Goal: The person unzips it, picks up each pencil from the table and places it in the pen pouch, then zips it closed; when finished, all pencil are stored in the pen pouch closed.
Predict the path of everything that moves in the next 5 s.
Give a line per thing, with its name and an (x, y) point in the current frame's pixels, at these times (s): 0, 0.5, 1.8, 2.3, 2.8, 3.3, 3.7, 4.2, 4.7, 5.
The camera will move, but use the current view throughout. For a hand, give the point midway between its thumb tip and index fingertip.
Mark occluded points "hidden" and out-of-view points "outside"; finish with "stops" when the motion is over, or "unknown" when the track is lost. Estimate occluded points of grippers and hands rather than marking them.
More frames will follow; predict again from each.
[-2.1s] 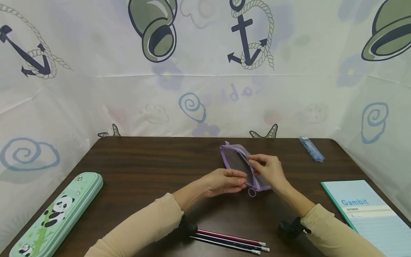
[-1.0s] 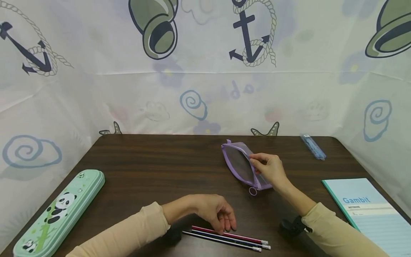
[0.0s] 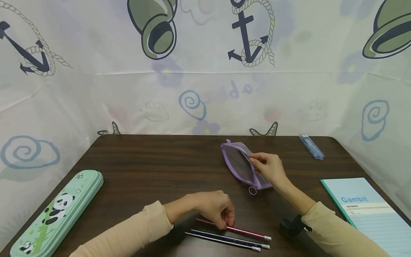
red pencil: (234, 229) (218, 188) (243, 170) hidden hidden hidden hidden hidden hidden hidden
dark blue pencil: (230, 238) (230, 238) (230, 238) (230, 238) (230, 238) (230, 238) (230, 238) (230, 228) (230, 222) (222, 197)
left hand: (221, 226) (212, 188) (236, 163) (236, 165) (241, 179) (222, 228) (221, 233) (218, 227) (217, 221) (213, 200)

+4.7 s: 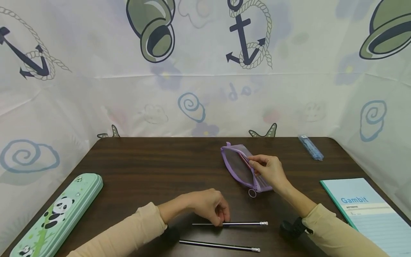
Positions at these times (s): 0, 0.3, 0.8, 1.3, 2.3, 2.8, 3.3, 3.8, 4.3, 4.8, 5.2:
dark blue pencil: (230, 224) (222, 199) (224, 173) (236, 170) (243, 170) (245, 170) hidden hidden hidden hidden hidden
black pencil: (220, 246) (220, 246) (220, 246) (220, 246) (220, 246) (220, 246) (220, 246) (220, 246) (221, 245) (223, 239) (222, 220)
left hand: (217, 223) (213, 201) (219, 172) (229, 166) (235, 167) (237, 168) (238, 191) (218, 240) (217, 243) (216, 238) (217, 219)

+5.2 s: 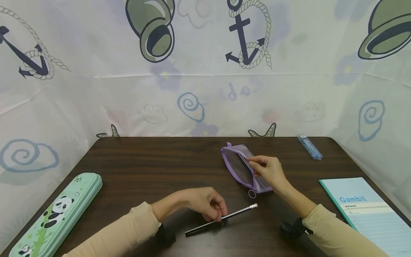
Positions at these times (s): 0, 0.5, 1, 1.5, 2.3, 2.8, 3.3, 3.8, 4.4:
purple mesh pen pouch: (246, 168) (245, 169) (245, 169) (246, 169) (245, 170) (245, 170) (246, 171) (244, 176) (243, 177)
black pencil: (222, 219) (227, 177) (239, 172) (242, 174) (245, 171) (245, 170) hidden hidden hidden
left hand: (216, 218) (223, 173) (231, 165) (234, 167) (237, 165) (236, 167) (211, 149) (211, 156) (210, 165)
right hand: (244, 161) (243, 162) (242, 163) (242, 163) (241, 164) (241, 164) (244, 168) (245, 173) (246, 177)

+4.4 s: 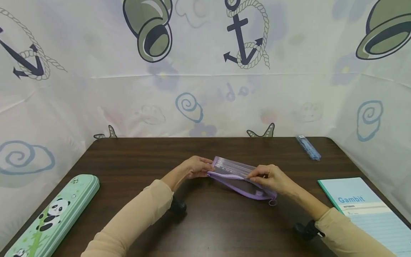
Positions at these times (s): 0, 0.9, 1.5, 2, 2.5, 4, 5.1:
purple mesh pen pouch: (241, 178) (238, 175) (237, 175) (237, 174) (236, 171) stops
left hand: (209, 166) (202, 168) (202, 168) (202, 166) (202, 153) (263, 193) (252, 186)
right hand: (245, 177) (265, 180) (262, 180) (262, 180) (262, 176) stops

